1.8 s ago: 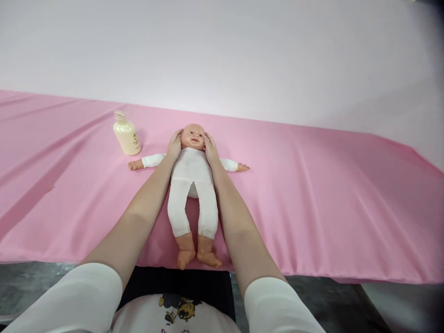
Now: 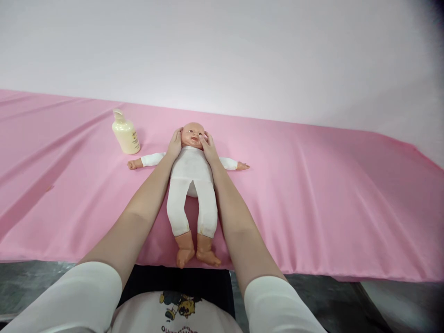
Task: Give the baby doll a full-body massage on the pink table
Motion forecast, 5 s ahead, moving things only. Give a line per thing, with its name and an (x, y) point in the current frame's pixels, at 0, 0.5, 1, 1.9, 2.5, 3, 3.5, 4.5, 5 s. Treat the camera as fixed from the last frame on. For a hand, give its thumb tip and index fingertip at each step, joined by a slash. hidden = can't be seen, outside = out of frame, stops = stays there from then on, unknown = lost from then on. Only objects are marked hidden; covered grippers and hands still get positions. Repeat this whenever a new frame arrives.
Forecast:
left hand: (181, 128)/(184, 128) (191, 134)/(185, 127) (181, 129)/(185, 127) (193, 134)/(188, 124) (190, 133)/(190, 126) unknown

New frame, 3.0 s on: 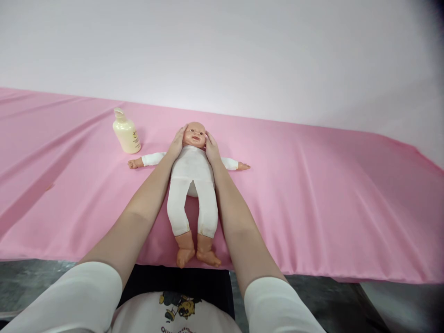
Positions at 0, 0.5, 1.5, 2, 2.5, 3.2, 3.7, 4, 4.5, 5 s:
right hand: (205, 134)/(204, 130) (200, 135)/(204, 130) (204, 133)/(203, 129) (199, 136)/(204, 130) (204, 133)/(202, 129) (197, 140)/(205, 130) (204, 136)/(204, 130) (203, 139)/(205, 131) (195, 141)/(205, 130) (197, 140)/(204, 129)

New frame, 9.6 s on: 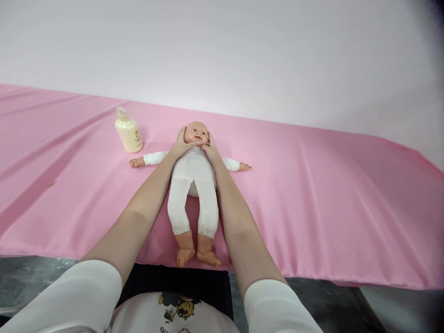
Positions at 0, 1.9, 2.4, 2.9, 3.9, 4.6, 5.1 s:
left hand: (198, 143)/(185, 126) (186, 127)/(188, 125) (189, 142)/(185, 125) (193, 134)/(187, 124) (194, 134)/(185, 127) (174, 120)/(176, 114) unknown

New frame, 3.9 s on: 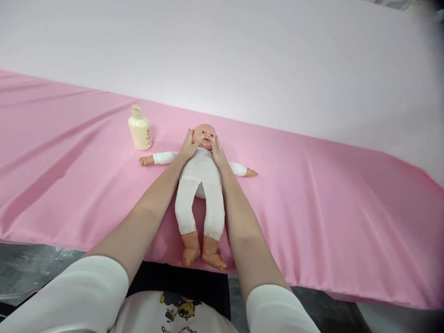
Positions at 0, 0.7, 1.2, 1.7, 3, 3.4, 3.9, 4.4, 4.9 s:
left hand: (204, 136)/(194, 128) (186, 120)/(188, 115) unknown
right hand: (212, 138)/(217, 134) (212, 153)/(215, 143) (211, 154)/(214, 142) (213, 151)/(215, 142) (203, 132)/(205, 124) unknown

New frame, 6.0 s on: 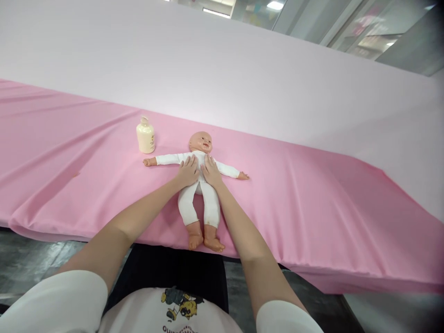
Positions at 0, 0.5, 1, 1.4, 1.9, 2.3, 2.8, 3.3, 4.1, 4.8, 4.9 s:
left hand: (197, 171)/(197, 159) (196, 168)/(197, 157) (198, 173)/(205, 164) (201, 176)/(204, 176) (196, 166)/(202, 162) (180, 160)/(177, 152) (194, 166)/(196, 157) (192, 163)/(196, 157) (186, 162)/(179, 168) (183, 149)/(179, 148) (182, 148)/(180, 149)
right hand: (202, 165)/(205, 156) (201, 174)/(203, 163) (207, 174)/(199, 177) (197, 164)/(191, 161) (203, 163)/(205, 156) (218, 167)/(223, 163) (202, 170)/(204, 159) (195, 184)/(189, 181) (221, 169)/(221, 175) (231, 161)/(249, 156) (228, 160)/(249, 155)

